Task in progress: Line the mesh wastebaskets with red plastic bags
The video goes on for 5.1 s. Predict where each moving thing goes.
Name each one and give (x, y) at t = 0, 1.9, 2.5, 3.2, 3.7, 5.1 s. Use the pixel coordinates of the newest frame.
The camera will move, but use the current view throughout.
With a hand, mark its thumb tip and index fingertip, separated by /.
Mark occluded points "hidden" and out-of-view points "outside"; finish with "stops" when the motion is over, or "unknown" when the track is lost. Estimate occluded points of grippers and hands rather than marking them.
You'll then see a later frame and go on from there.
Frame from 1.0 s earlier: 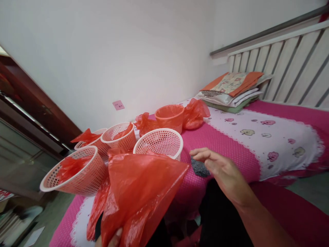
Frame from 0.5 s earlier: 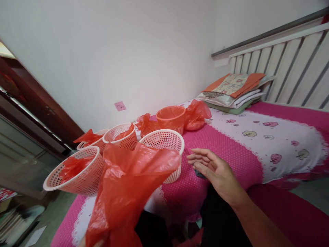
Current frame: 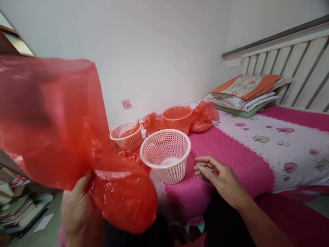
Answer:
red plastic bag: (82, 148) (155, 140) (154, 136) (154, 147) (164, 162) (168, 165)
left hand: (90, 163)/(85, 159) (118, 189)/(120, 188) (128, 141)/(125, 133) (140, 172)/(142, 167) unknown
right hand: (199, 165)/(195, 162) (209, 158)/(207, 159) (174, 134)/(164, 124) (177, 153)/(175, 152) (195, 171)/(189, 171) (200, 150)/(195, 150)

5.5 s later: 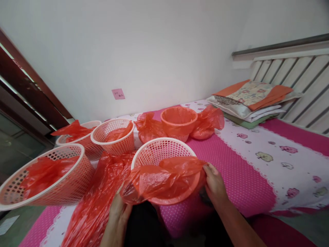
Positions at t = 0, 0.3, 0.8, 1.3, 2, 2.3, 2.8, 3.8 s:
pale pink mesh wastebasket: (165, 169) (165, 169) (165, 169) (165, 169) (165, 169) (165, 174) (167, 175) (168, 179)
left hand: (132, 180)/(132, 178) (133, 190)/(121, 176) (127, 176)/(126, 175) (128, 166)/(129, 163) (137, 152)/(139, 149) (140, 147)/(141, 149) (142, 146)/(141, 149) (145, 145)/(146, 147)
right hand: (201, 165)/(200, 165) (198, 163)/(197, 159) (197, 157)/(195, 156) (194, 152)/(192, 151) (195, 152)/(194, 144) (190, 145)/(190, 148) (191, 147)/(193, 150) (182, 142)/(182, 147)

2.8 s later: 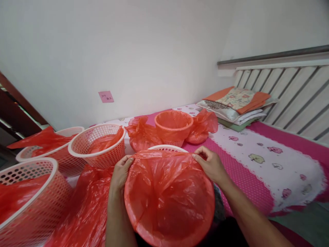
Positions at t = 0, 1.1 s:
left hand: (136, 157)/(134, 160) (139, 155)/(140, 157)
right hand: (193, 155)/(195, 158) (182, 150)/(182, 155)

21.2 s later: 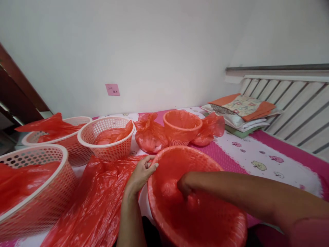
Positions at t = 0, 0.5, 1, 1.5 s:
left hand: (161, 163)/(162, 159) (149, 153)/(150, 154) (161, 163)/(161, 149) (158, 157)/(159, 149)

